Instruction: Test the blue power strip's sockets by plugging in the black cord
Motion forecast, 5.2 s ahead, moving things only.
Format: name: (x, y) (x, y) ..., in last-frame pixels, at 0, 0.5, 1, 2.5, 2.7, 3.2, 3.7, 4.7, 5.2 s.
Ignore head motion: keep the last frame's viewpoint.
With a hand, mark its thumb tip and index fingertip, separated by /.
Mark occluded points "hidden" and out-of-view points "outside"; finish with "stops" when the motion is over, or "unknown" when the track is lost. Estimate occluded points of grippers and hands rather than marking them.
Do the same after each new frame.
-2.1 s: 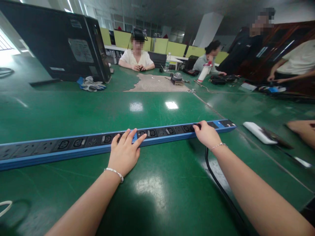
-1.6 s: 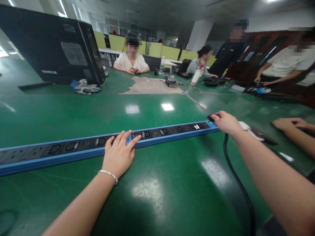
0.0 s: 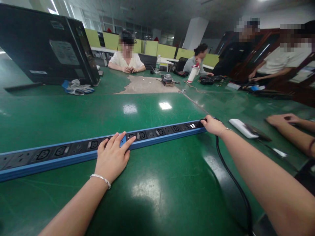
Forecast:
black power cord with plug: (231, 174) (232, 178) (234, 182) (240, 179) (240, 181) (240, 181) (243, 182) (236, 183) (235, 184)
right hand: (201, 121)/(203, 121) (202, 121)/(203, 122) (204, 120)/(204, 121) (208, 120)/(209, 121) (208, 120)/(209, 121) (208, 120)/(209, 121) (215, 115)/(213, 118) (202, 121)/(204, 122) (202, 121)/(204, 122)

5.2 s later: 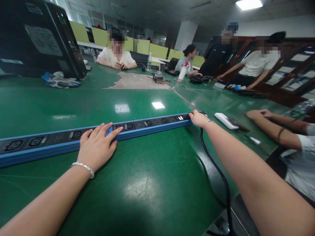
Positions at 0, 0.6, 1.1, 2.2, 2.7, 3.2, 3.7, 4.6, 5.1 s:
black power cord with plug: (218, 169) (211, 169) (205, 176) (203, 178) (214, 172) (199, 177) (180, 180) (177, 182) (175, 183)
left hand: (116, 140)/(120, 127) (115, 140)/(120, 128) (115, 140)/(121, 128) (115, 139)/(121, 128) (115, 140)/(120, 128) (115, 139)/(120, 128) (115, 139)/(121, 128) (115, 139)/(121, 128) (112, 137)/(100, 122)
right hand: (189, 114)/(191, 115) (179, 109)/(180, 114) (172, 115)/(173, 117) (171, 117)/(172, 117) (192, 105)/(195, 105) (173, 113)/(174, 115) (141, 118)/(143, 120) (139, 119)/(141, 119) (138, 120)/(140, 120)

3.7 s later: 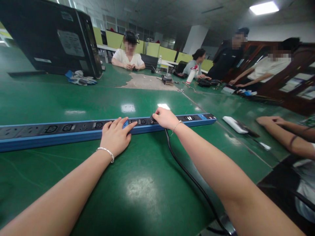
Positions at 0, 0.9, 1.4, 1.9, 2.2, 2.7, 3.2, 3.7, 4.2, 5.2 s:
black power cord with plug: (188, 174) (186, 176) (184, 176) (182, 172) (175, 175) (158, 177) (158, 178) (157, 180) (149, 176) (142, 182)
left hand: (130, 132)/(135, 123) (130, 132)/(135, 123) (128, 130)/(118, 115) (128, 130)/(117, 118) (128, 130)/(117, 118) (127, 130)/(118, 119) (127, 130)/(118, 119) (122, 130)/(118, 120) (117, 127)/(120, 115) (126, 123)/(120, 124)
right hand: (153, 114)/(155, 117) (151, 116)/(152, 117) (151, 117)/(152, 117) (154, 110)/(158, 110) (140, 109)/(142, 112) (123, 116)/(124, 115) (123, 118)/(126, 116) (116, 120)/(119, 118) (148, 116)/(146, 118) (148, 120)/(145, 119)

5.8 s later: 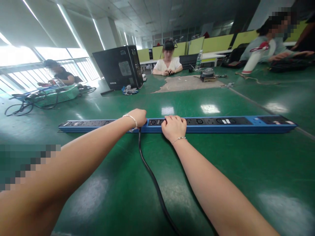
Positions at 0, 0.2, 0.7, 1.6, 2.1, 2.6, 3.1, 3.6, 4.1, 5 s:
black power cord with plug: (152, 175) (151, 174) (129, 169) (117, 172) (117, 174) (118, 174) (129, 170) (136, 171) (139, 174) (164, 175)
left hand: (146, 119)/(143, 119) (146, 119)/(143, 120) (127, 108)/(124, 109) (120, 120)/(118, 119) (122, 121)/(120, 120) (122, 119)/(119, 120) (138, 116)/(136, 118) (145, 118)/(142, 118) (146, 119)/(143, 119) (169, 116)/(167, 116)
right hand: (166, 121)/(165, 119) (166, 121)/(165, 120) (166, 121)/(165, 120) (166, 120)/(165, 119) (166, 120)/(165, 118) (167, 128)/(167, 120) (168, 127)/(167, 120) (167, 127)/(167, 120) (177, 130)/(182, 116) (184, 130)/(189, 116)

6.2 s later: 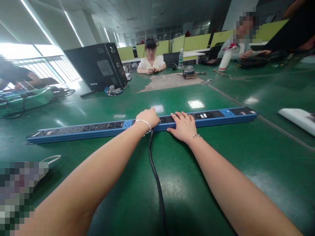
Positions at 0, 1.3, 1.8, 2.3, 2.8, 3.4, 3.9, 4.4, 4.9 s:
black power cord with plug: (157, 177) hidden (209, 175) (242, 187) (234, 189) (236, 194) (270, 190) (268, 190) (264, 188)
left hand: (156, 117)/(154, 115) (147, 128)/(143, 119) stops

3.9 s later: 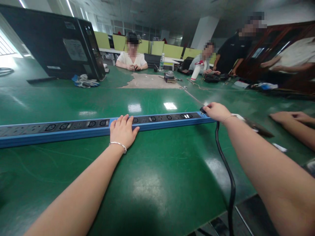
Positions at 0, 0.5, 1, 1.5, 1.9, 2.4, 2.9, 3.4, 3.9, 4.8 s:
right hand: (202, 108)/(204, 110) (200, 111)/(202, 112) (198, 111)/(200, 111) (196, 112)/(198, 113) (195, 113)/(197, 113) (210, 110)/(211, 113) (203, 110)/(206, 111) (202, 112)/(205, 113) (202, 113)/(204, 113) (197, 111)/(199, 113)

